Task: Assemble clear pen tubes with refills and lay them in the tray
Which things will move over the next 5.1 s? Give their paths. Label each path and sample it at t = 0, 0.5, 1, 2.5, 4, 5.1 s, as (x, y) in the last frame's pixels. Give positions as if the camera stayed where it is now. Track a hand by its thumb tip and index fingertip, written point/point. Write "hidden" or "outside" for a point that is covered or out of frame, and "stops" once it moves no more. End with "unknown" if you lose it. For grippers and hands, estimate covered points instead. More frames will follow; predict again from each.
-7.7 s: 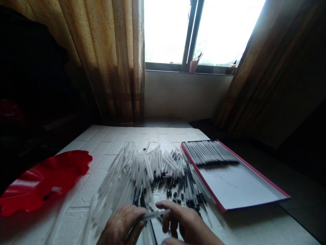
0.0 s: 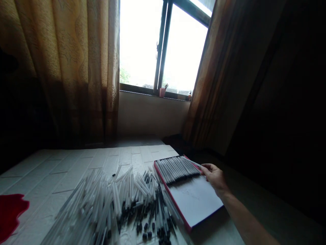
clear pen tube with refill: (196, 165) (193, 157) (147, 203) (168, 174) (143, 208) (139, 220)
right hand: (198, 163)/(201, 166) (197, 152)/(199, 156) (162, 180)/(161, 184) (183, 172)/(181, 173) (161, 202)/(155, 202) (151, 222)/(148, 230)

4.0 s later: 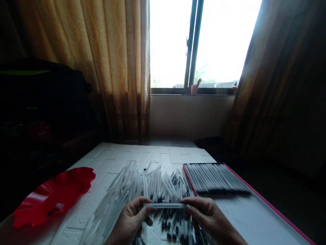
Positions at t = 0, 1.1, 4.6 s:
clear pen tube with refill: (166, 206) (162, 215) (230, 178)
left hand: (152, 204)/(151, 205) (147, 205)/(142, 222) unknown
right hand: (185, 206)/(179, 204) (173, 221)/(171, 229) (227, 176)/(228, 175)

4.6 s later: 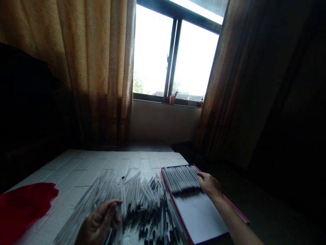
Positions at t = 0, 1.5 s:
right hand: (196, 175)/(196, 174) (150, 199)/(147, 203)

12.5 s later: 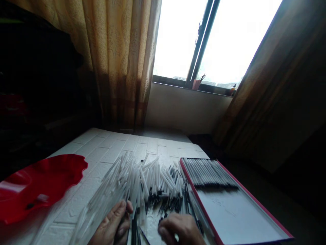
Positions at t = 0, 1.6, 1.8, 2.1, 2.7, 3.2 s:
clear pen tube with refill: (124, 215) hidden (136, 215) (125, 203) (121, 197) (85, 180)
right hand: (159, 230)/(159, 238) (166, 230)/(163, 232) (168, 236)/(162, 235) (165, 220)/(160, 227) (134, 226)/(131, 225) (113, 218)/(107, 215)

